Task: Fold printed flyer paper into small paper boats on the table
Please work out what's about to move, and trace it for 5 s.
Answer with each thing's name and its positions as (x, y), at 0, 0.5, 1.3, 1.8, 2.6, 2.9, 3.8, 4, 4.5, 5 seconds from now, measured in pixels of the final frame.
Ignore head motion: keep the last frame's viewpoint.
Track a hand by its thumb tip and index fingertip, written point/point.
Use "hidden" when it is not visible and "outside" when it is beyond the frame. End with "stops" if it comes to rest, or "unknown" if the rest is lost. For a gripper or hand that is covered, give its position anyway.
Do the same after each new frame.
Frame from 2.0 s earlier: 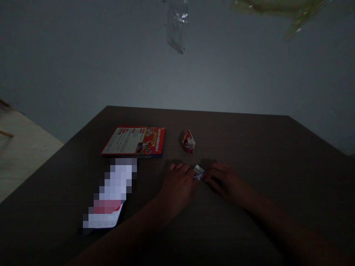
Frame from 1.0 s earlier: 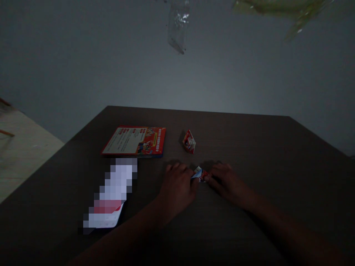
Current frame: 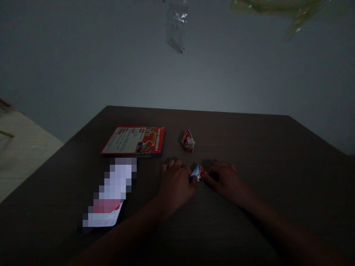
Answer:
left hand: (195, 177)/(190, 177) (198, 176)/(190, 177) (198, 176)/(190, 177) (197, 175)/(191, 176) (198, 176)/(191, 177) (198, 176)/(191, 177) (192, 177)/(188, 177) (191, 177)/(186, 178) stops

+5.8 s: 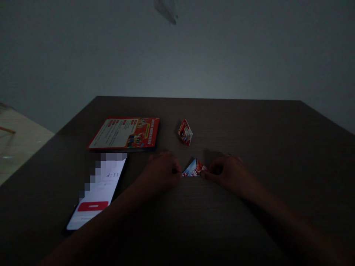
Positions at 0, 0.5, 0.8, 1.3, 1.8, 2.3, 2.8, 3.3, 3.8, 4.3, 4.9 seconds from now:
left hand: (179, 175)/(180, 175) (199, 190)/(205, 180) (193, 187)/(202, 178) (193, 186)/(204, 176) stops
right hand: (202, 172)/(210, 176) (203, 173)/(210, 175) (204, 169)/(212, 177) (204, 171)/(211, 177) (205, 171)/(212, 177) (208, 171)/(212, 177) (209, 171)/(213, 176) (209, 170)/(214, 176) (211, 171)/(215, 176) (213, 172)/(216, 176) (215, 173)/(216, 174)

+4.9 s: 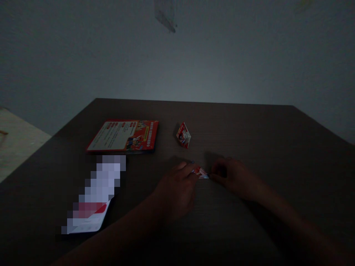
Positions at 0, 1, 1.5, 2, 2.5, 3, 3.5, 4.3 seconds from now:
left hand: (193, 188)/(204, 177) (193, 181)/(200, 177) (195, 177)/(200, 173) (197, 178)/(201, 166) (200, 180)/(199, 162) (200, 179)/(203, 164) (201, 179)/(202, 166) (201, 181)/(203, 166)
right hand: (213, 176)/(214, 176) (214, 175)/(213, 175) (211, 167)/(210, 170) (208, 169)/(209, 171) (203, 174)/(201, 167) (203, 174)/(201, 168) (202, 173)/(200, 172) (203, 176)/(201, 175)

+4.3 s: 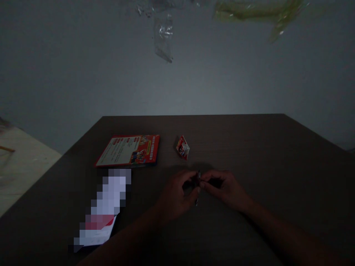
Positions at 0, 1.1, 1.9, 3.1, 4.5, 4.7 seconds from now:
blue, red and white folded flyer paper: (198, 185) (199, 188) (206, 182) (201, 175) stops
left hand: (200, 190)/(201, 177) (198, 189)/(200, 178) (200, 187)/(200, 175) (193, 179)/(193, 173) (194, 180)/(195, 175) (194, 180)/(195, 176)
right hand: (201, 185)/(199, 184) (206, 189)/(201, 189) (215, 186)/(200, 183) (215, 183)/(213, 163) (213, 180)/(212, 174) (213, 179)/(212, 175)

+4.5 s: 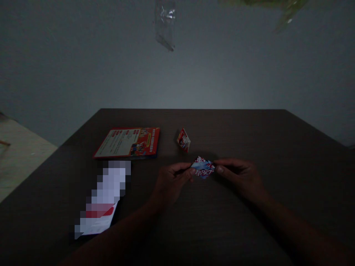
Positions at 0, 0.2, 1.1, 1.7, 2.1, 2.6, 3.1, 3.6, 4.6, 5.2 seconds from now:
blue, red and white folded flyer paper: (203, 168) (203, 168) (200, 176) (199, 177) (198, 178) (199, 179) (199, 178) (200, 173) (205, 176) (209, 181)
left hand: (195, 170)/(197, 166) (195, 170)/(197, 166) (195, 175)/(194, 167) (205, 198)/(199, 162) (202, 196)/(201, 165) (204, 198)/(201, 166) (204, 192)/(202, 169) (200, 180)/(199, 169) (204, 179)/(201, 175) (205, 185)/(208, 181)
right hand: (215, 170)/(214, 165) (215, 169)/(214, 166) (209, 173)/(209, 168) (208, 175)/(216, 174) (209, 176)/(217, 175) (209, 176)/(217, 175) (209, 177)/(215, 173) (210, 172)/(215, 172) (210, 176)/(208, 174) (212, 186)/(206, 182)

